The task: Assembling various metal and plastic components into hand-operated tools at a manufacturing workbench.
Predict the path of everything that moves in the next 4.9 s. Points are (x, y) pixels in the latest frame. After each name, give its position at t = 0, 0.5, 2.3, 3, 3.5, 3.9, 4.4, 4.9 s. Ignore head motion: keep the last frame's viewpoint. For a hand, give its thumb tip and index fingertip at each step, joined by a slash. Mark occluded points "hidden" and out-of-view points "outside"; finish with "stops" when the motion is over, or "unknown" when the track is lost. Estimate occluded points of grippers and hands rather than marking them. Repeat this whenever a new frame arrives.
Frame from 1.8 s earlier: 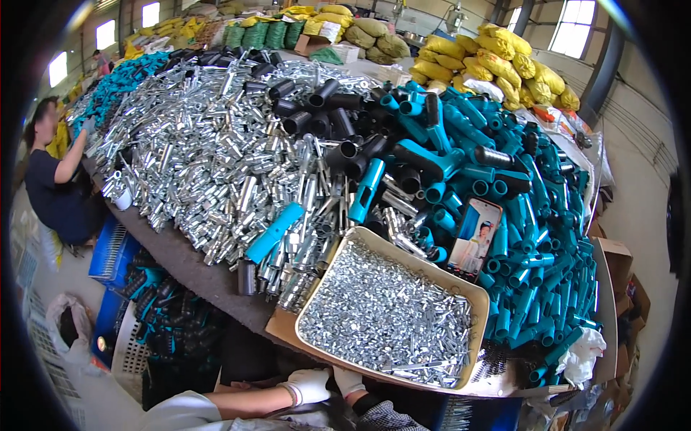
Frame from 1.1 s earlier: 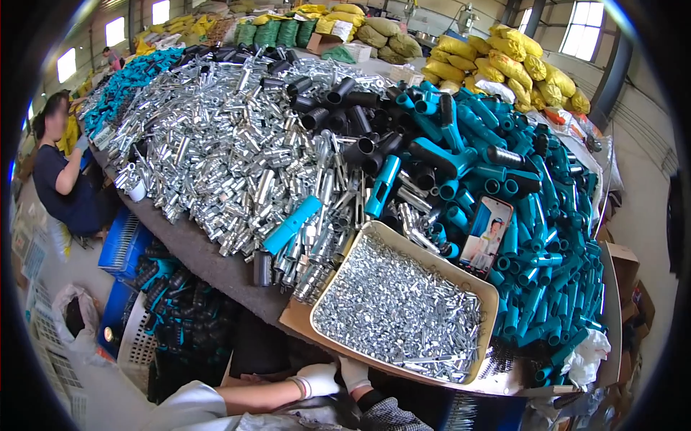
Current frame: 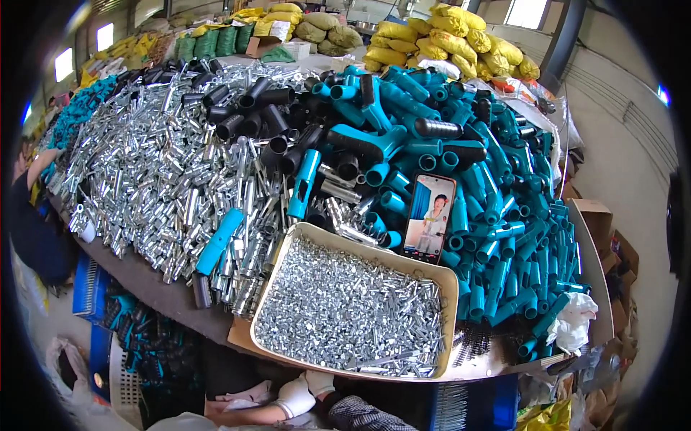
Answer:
teal and black pistol-grip handle: hidden hidden (294, 390) outside outside outside (274, 410) (272, 416)
teal slotted plastic sleeve: hidden hidden (310, 384) outside outside (172, 399) (233, 416) (237, 369)
steel barrel assembly with spring: hidden hidden hidden (348, 410) (178, 380) (118, 335) (163, 399) (190, 281)
left hand: (318, 389)/(309, 382) (311, 392)/(301, 389) (297, 409)/(297, 390) outside/(400, 422) outside/(244, 430) (147, 377)/(157, 367) (271, 405)/(256, 401) (240, 312)/(249, 320)
right hand: (298, 367)/(302, 361) (300, 358)/(302, 354) (333, 365)/(321, 367) outside outside outside (260, 396)/(260, 380) (293, 420)/(300, 404)

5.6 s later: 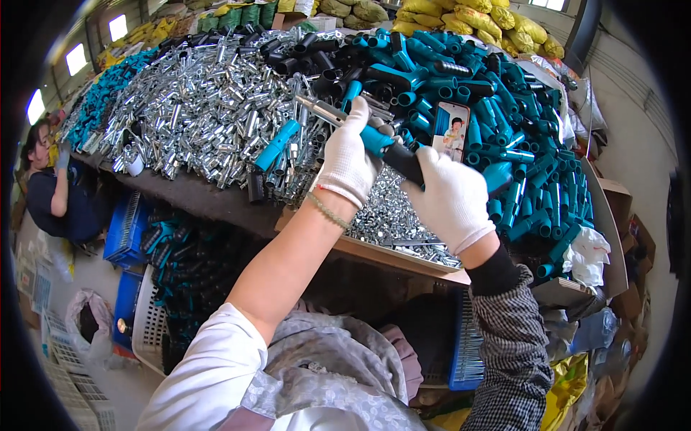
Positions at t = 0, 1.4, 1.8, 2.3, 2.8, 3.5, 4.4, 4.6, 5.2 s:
teal and black pistol-grip handle: (426, 172) (449, 193) (451, 197) (449, 201) (452, 208) stops
teal slotted plastic sleeve: (373, 140) (403, 187) (410, 199) (417, 208) (411, 208) (425, 217) stops
steel barrel assembly with spring: (329, 113) (344, 182) (339, 197) (319, 216) (297, 209) (358, 333) (368, 339) (374, 337) (354, 308)
blue plastic bin of pins: (470, 345) (470, 345) (470, 345) (470, 345) (470, 345) (496, 342) stops
left hand: (358, 98)/(368, 112) (347, 198)/(349, 171) (340, 217)/(345, 187) (313, 233)/(320, 201) (287, 226)/(293, 196) (344, 342)/(350, 323) (354, 349)/(353, 333) (363, 348)/(364, 329) (342, 333)/(342, 303)
right hand: (405, 184)/(420, 162) (435, 189)/(431, 179) (441, 187)/(433, 197) (431, 213)/(437, 195) (397, 229)/(403, 224) (460, 365)/(460, 362) (466, 332)/(466, 327) (471, 332)/(472, 329) (368, 332)/(365, 323)

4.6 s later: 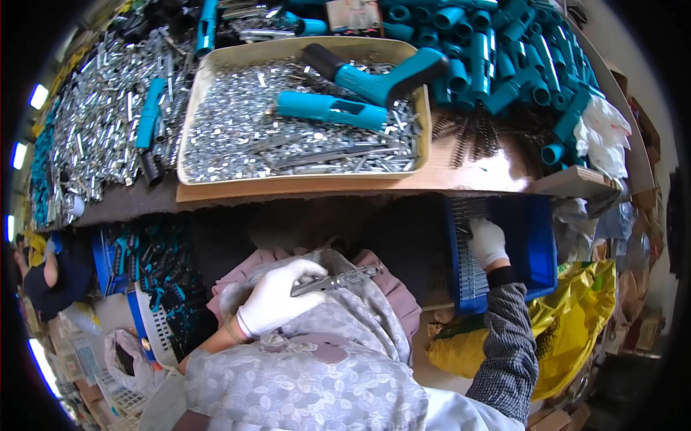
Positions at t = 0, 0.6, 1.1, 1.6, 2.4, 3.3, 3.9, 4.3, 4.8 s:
steel barrel assembly with spring: (336, 281) (293, 257) (261, 259) (252, 275) (259, 296) (263, 295) (263, 295) (265, 292) (262, 287)
thin steel firing pin: hidden (299, 284) (292, 288) (354, 247) (343, 272) (327, 274) (325, 275) (323, 272) (331, 264)
left hand: (324, 299)/(321, 274) (288, 291)/(279, 254) (255, 285)/(255, 258) (245, 298)/(239, 269) (252, 314)/(247, 289) (255, 311)/(251, 288) (255, 312)/(251, 287) (257, 310)/(252, 286) (250, 308)/(244, 280)
right hand: (471, 233)/(472, 229) (317, 283)/(313, 271) (284, 300)/(286, 282) (382, 253)/(376, 248) (348, 274)/(347, 270) (324, 281)/(319, 268) (350, 255)/(316, 246) (350, 258)/(318, 237) (356, 248)/(332, 241)

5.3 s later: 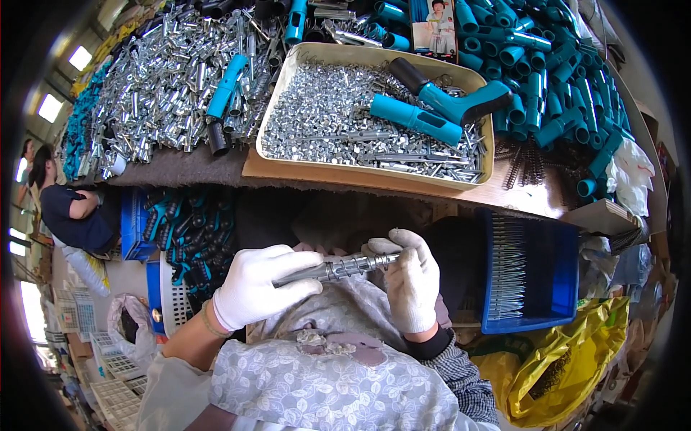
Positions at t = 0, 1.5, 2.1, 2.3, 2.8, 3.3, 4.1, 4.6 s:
steel barrel assembly with spring: (329, 269) (334, 260) (336, 267) (337, 266) (334, 265) (337, 270) (337, 284) (336, 282)
thin steel firing pin: (388, 258) (396, 254) (397, 261) (404, 260) (392, 261) (392, 269) (391, 276) (394, 271)
left hand: (316, 290)/(316, 260) (310, 279)/(314, 251) (312, 286)/(315, 256) (310, 284)/(315, 256) (310, 280)/(317, 252) (320, 289)/(340, 264) (317, 302)/(338, 279) (316, 300)/(338, 274)
right hand: (408, 247)/(393, 234) (422, 243)/(408, 232) (404, 263)/(386, 254) (398, 266)/(387, 259) (384, 269)/(379, 261) (385, 275)/(381, 268) (385, 284)/(386, 273) (406, 269)/(383, 260)

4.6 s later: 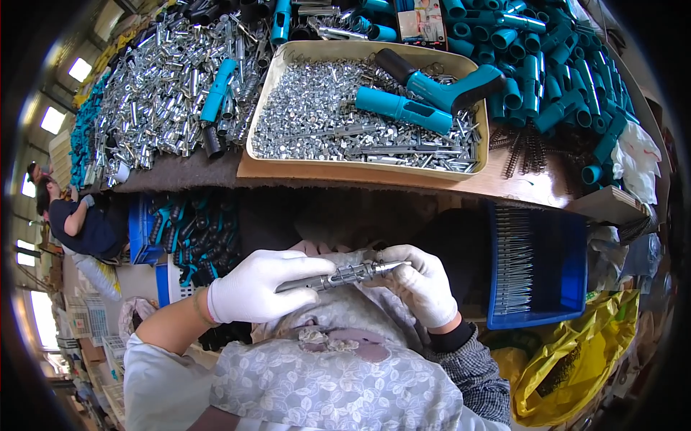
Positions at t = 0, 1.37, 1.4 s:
thin steel firing pin: (389, 266) (393, 250) (393, 250)
right hand: (400, 264)/(378, 255) (398, 251)/(389, 231) (403, 251)/(388, 232)

